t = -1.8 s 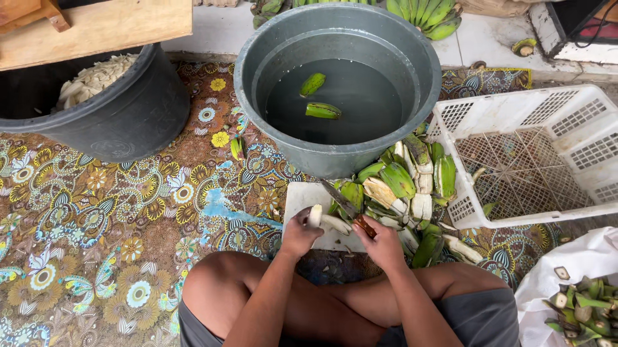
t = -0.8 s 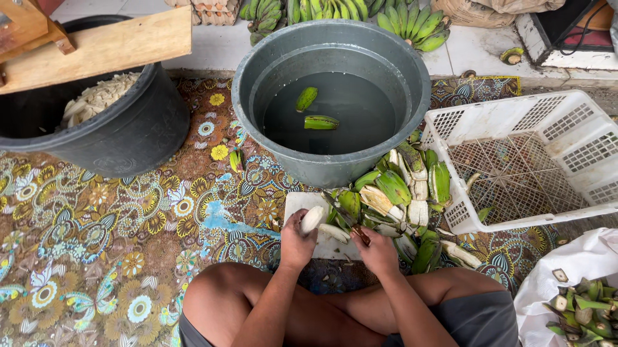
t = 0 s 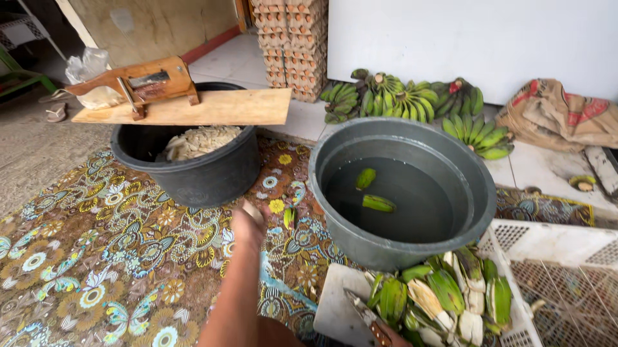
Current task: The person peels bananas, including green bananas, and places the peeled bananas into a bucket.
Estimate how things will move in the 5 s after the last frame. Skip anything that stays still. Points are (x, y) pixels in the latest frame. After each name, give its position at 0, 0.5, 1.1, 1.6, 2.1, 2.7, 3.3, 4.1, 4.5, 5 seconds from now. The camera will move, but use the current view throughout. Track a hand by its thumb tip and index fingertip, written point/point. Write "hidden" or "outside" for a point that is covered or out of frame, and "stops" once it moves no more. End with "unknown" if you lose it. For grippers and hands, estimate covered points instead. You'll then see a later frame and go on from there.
knife with brown wooden handle: (368, 317) (363, 311) (355, 300) (355, 300) (355, 300) (355, 300) (355, 300) (355, 300) (364, 315) (395, 322)
green unpeeled banana: (379, 203) (379, 203) (375, 208) (394, 235) (407, 200) (389, 166) (368, 223) (353, 271) (338, 275) (336, 289)
left hand: (246, 211)/(249, 209) (312, 175)/(315, 173) (351, 202)/(342, 199) (360, 202)/(359, 196) (383, 241)/(381, 236) (381, 149)/(377, 155) (364, 229)/(366, 206) (355, 278)/(354, 264) (341, 285)/(343, 267) (337, 292)/(334, 275)

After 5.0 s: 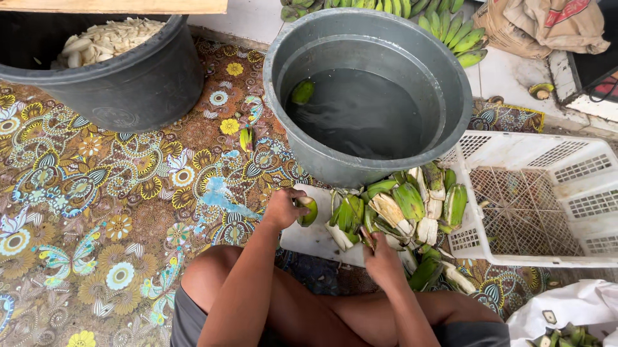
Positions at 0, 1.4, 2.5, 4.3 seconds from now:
knife with brown wooden handle: (365, 234) (335, 238) (339, 240) (341, 251)
right hand: (363, 247)/(366, 244) (341, 247)/(341, 243) (350, 249)/(350, 248) (347, 256)/(346, 252)

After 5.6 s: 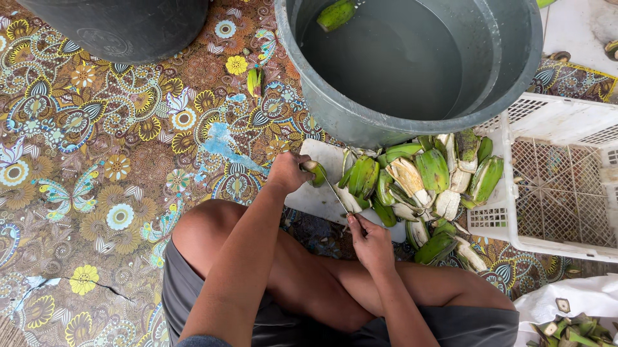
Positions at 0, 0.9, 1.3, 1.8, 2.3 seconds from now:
knife with brown wooden handle: (344, 205) (354, 219) (344, 203) stops

